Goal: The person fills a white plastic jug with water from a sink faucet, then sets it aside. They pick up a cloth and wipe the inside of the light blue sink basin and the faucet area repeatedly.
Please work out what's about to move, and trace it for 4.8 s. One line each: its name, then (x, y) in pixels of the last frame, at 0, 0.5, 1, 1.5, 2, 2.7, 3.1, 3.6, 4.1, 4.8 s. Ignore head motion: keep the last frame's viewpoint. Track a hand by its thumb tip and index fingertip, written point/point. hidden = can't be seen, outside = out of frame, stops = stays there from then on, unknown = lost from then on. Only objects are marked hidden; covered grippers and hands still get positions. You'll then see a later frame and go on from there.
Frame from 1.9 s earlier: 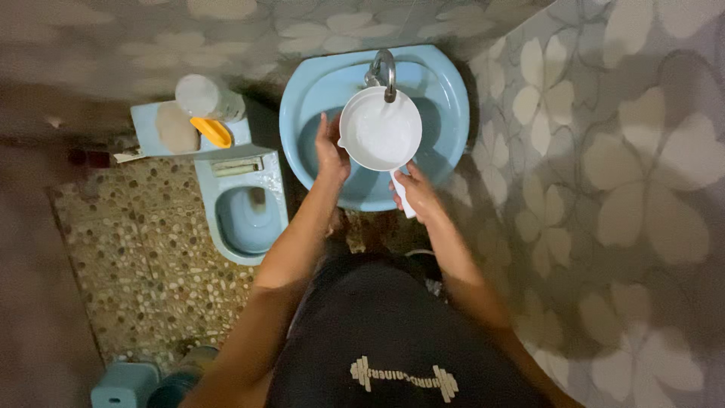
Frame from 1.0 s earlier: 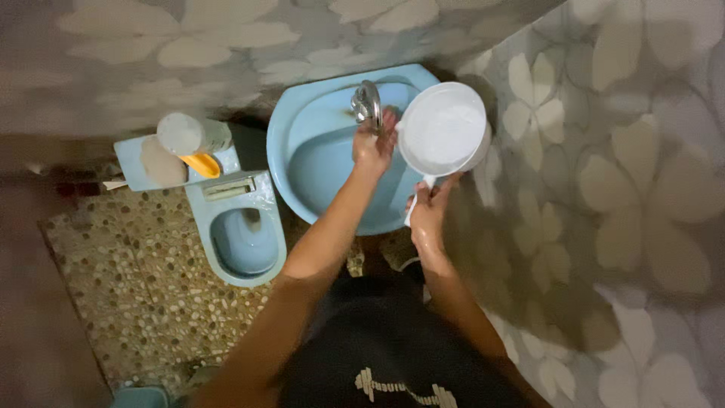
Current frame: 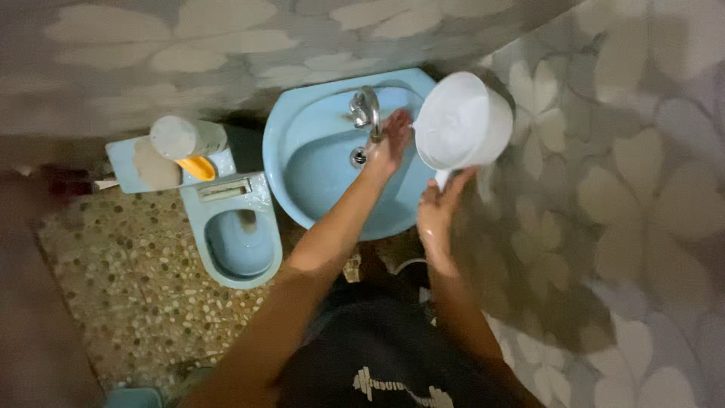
white plastic jug with handle: (462, 122) (472, 110) (400, 140) (373, 152) (352, 163) stops
left hand: (387, 118)/(401, 111) (415, 93)/(428, 86) (345, 138)/(356, 130) (323, 136)/(341, 129) (309, 149)/(325, 147) (304, 150)/(325, 149) stops
right hand: (432, 185)/(476, 163) (436, 172)/(484, 155) (383, 207)/(421, 178) (382, 202)/(396, 182) (373, 202)/(373, 188) (371, 201)/(371, 190) (369, 200)/(373, 184) stops

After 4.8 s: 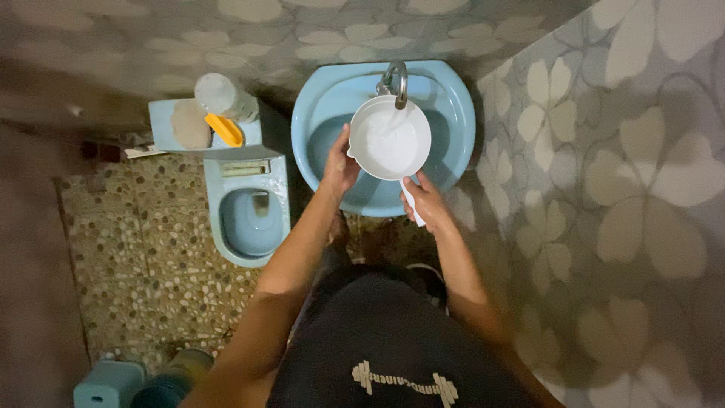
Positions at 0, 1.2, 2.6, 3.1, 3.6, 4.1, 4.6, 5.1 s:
white plastic jug with handle: (390, 139) (388, 140) (406, 139) (407, 141) (410, 143) (424, 147) (473, 167) (510, 158)
left hand: (345, 127)/(362, 125) (344, 126)/(364, 124) (369, 112)/(387, 109) (374, 108)/(389, 110) (378, 101)/(392, 110) (379, 98)/(372, 98) (426, 176)/(419, 161) (466, 174)/(452, 138)
right hand: (404, 179)/(409, 166) (404, 179)/(413, 164) (423, 182)/(427, 162) (425, 184)/(425, 166) (428, 185)/(428, 169) (442, 191)/(438, 174) (486, 209)/(505, 185) (518, 200)/(548, 173)

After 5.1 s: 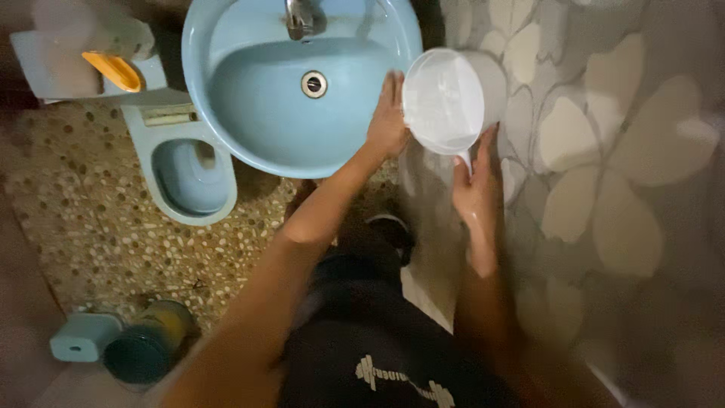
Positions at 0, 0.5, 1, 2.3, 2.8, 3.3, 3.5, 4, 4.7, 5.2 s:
white plastic jug with handle: (451, 103) (435, 96) (342, 137) (235, 37) (208, 51) (184, 37) (161, 71) (128, 210) outside outside
left hand: (417, 119)/(398, 75) (398, 150)/(385, 116) (338, 168)/(319, 151) (204, 89)/(227, 76) (220, 104)/(177, 91) (215, 95)/(137, 74) (218, 119)/(188, 101) (177, 227)/(185, 223) outside outside
right hand: (458, 157)/(495, 123) (447, 147)/(480, 107) (366, 187)/(386, 145) (271, 106)/(291, 74) (252, 86)/(247, 90) (244, 23)/(237, 22) (231, 60)/(227, 55) (166, 202)/(162, 194) outside/(156, 405) outside

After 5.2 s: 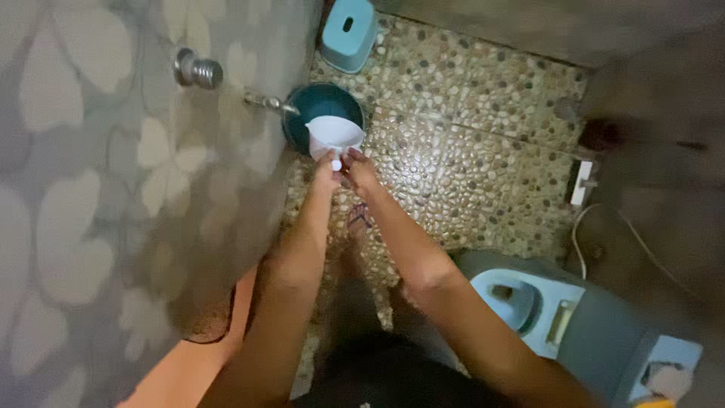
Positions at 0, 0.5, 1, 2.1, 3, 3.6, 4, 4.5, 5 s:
white plastic jug with handle: (335, 137) (424, 131) stops
beige cloth: (668, 380) (668, 380) (668, 380) outside outside outside outside (602, 392) (581, 378)
orange scrub brush: (655, 403) (655, 403) (655, 403) (655, 403) (655, 403) (655, 403) (655, 403) (655, 403) (509, 266)
left hand: (340, 126)/(346, 123) (365, 121)/(368, 121) (542, 192)/(544, 192) outside outside outside (539, 312)/(536, 307) (527, 280)/(524, 276) (493, 273)/(492, 268)
right hand: (341, 153)/(343, 143) (363, 144)/(358, 140) (557, 206)/(558, 198) outside outside outside outside/(576, 395) (567, 383)/(562, 366) (553, 373)/(548, 359)

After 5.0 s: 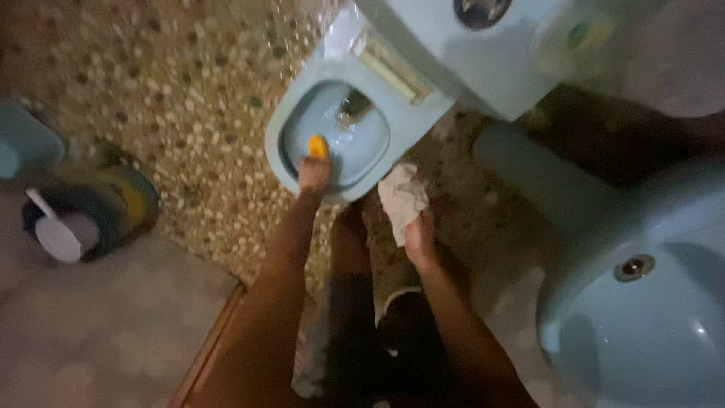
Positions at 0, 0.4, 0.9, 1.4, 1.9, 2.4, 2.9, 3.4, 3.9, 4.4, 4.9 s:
beige cloth: (403, 201) (404, 192) (403, 194) (414, 196) (470, 224) outside outside outside outside outside outside
orange scrub brush: (317, 147) (336, 130) (344, 132) (347, 47) (333, 47) stops
left hand: (323, 169)/(318, 165) (339, 145)/(336, 141) (338, 133)/(334, 134) (346, 61)/(331, 57) (378, 91)/(362, 82) (720, 201)/(689, 196) (657, 164)/(667, 172) (626, 217)/(613, 218) (675, 172)/(660, 172) (644, 222)/(662, 194) (616, 184)/(627, 129)
right hand: (413, 200)/(402, 188) (412, 199)/(405, 190) (414, 197)/(406, 197) (419, 196)/(414, 184) (442, 209)/(445, 190) (660, 318)/(666, 301) (678, 321)/(683, 302) (674, 305)/(679, 288) (697, 322)/(698, 299) (633, 285)/(654, 268) outside

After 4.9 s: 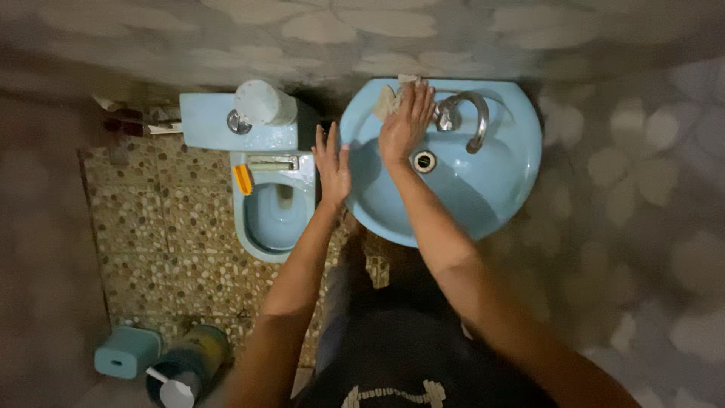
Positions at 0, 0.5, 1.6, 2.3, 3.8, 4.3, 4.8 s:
beige cloth: (394, 99) (369, 111) (349, 180) (482, 187) (511, 96) (513, 93) (506, 96)
left hand: (346, 146)/(332, 123) (308, 129)/(320, 119) (328, 127)/(332, 106) (367, 143)/(348, 114) (430, 130)/(410, 102) (406, 143)/(393, 110) (416, 157)/(409, 119)
right hand: (399, 109)/(411, 82) (373, 119)/(369, 97) (348, 190)/(348, 173) (471, 189)/(472, 179) (503, 111)/(505, 88) (512, 117)/(513, 87) (502, 122)/(505, 94)

